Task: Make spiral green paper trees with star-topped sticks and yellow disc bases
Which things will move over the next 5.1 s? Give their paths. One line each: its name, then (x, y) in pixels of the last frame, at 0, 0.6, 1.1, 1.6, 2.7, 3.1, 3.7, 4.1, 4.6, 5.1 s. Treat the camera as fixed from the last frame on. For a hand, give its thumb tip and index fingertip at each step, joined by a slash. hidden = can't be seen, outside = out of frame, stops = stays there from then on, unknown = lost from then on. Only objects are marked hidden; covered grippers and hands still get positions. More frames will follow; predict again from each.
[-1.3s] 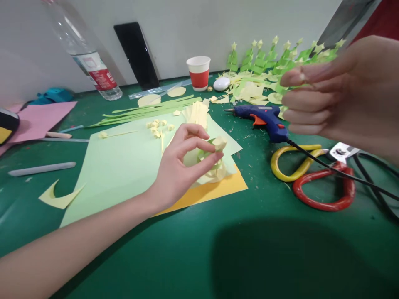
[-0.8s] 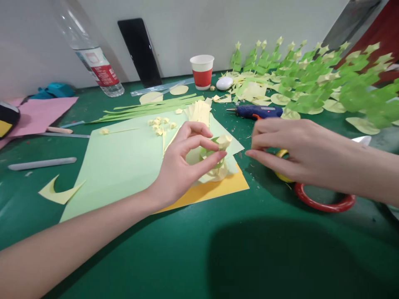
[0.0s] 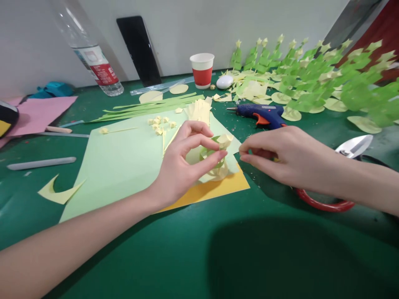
right hand: (245, 156)/(250, 168) (238, 173)/(241, 169) (245, 135)/(255, 152) (234, 176)/(236, 178) (238, 181)/(247, 190) (268, 142)/(289, 145) (264, 113)/(247, 111) (257, 131)/(261, 119) (260, 114)/(259, 119) (259, 131)/(267, 116)

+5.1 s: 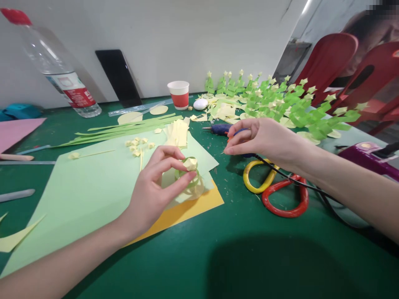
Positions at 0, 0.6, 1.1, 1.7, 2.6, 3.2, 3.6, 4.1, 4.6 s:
left hand: (189, 172)/(185, 181) (190, 173)/(185, 180) (190, 172)/(184, 182) (190, 173)/(184, 182) (188, 173)/(183, 182) (193, 175)/(189, 173) (195, 177)/(188, 178) (197, 180)/(191, 176) (177, 160)/(192, 153)
right hand: (224, 153)/(229, 141) (228, 147)/(224, 147) (235, 165)/(237, 163) (237, 148)/(239, 154) unknown

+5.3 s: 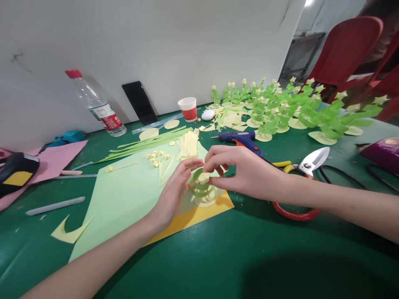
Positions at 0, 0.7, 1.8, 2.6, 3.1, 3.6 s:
green spiral paper tree with star and yellow disc base: (203, 188) (201, 187) (200, 184) (212, 185) (214, 193) (214, 191)
left hand: (192, 168)/(204, 164) (191, 167)/(206, 167) (181, 163)/(189, 150) (209, 213)/(204, 221) (212, 217)/(201, 233) (215, 219)/(205, 198)
right hand: (207, 179)/(207, 183) (207, 179)/(199, 179) (202, 178)/(197, 172) (215, 146)/(227, 160) (215, 157)/(228, 177) (213, 158)/(229, 175)

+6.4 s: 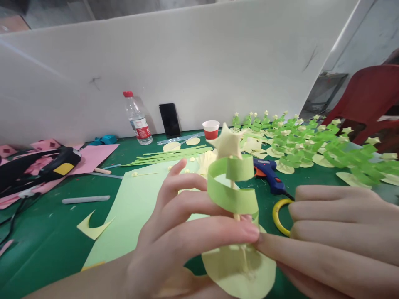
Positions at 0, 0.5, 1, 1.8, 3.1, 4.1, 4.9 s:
green spiral paper tree with star and yellow disc base: (236, 209) (239, 213) (236, 209) (241, 209) (247, 219) (236, 222) (254, 243)

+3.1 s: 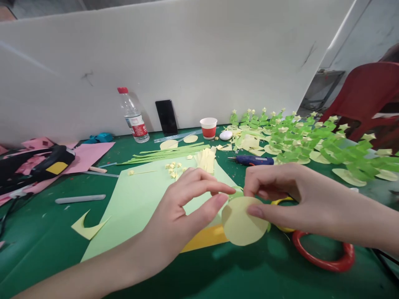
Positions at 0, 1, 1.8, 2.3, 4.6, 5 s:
green spiral paper tree with star and yellow disc base: (243, 216) (233, 219) (251, 241) (251, 235) (305, 176) (304, 180)
left hand: (224, 195)/(237, 201) (242, 228)/(235, 234) (241, 231)/(220, 237) (243, 224)/(240, 238) (245, 169)/(239, 179) (269, 160)/(278, 147)
right hand: (241, 210)/(253, 218) (243, 223)/(253, 236) (230, 219)/(262, 237) (235, 218)/(258, 233) (292, 148)/(301, 165) (289, 151)/(279, 161)

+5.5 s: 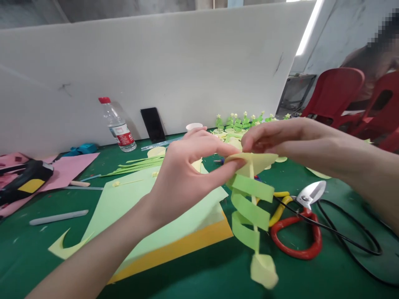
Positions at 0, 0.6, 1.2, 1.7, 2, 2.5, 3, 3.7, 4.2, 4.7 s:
green spiral paper tree with star and yellow disc base: (253, 210) (262, 217) (262, 224) (263, 225) (268, 223) (262, 224) (267, 221) (265, 228) (279, 222) (303, 212)
left hand: (242, 161)/(245, 171) (239, 166)/(251, 180) (235, 173)/(242, 188) (234, 174)/(240, 192) (232, 175)/(240, 191) (240, 176)/(244, 188) (244, 169)/(249, 177) (236, 165)/(248, 180) (237, 170)/(267, 173) (247, 169)/(263, 172)
right hand: (258, 153)/(243, 160) (250, 174)/(240, 186) (247, 174)/(258, 195) (247, 172)/(260, 195) (249, 174)/(264, 196) (249, 170)/(252, 189) (254, 161)/(256, 168) (256, 164)/(271, 177) (259, 162)/(270, 175) (262, 161)/(274, 176)

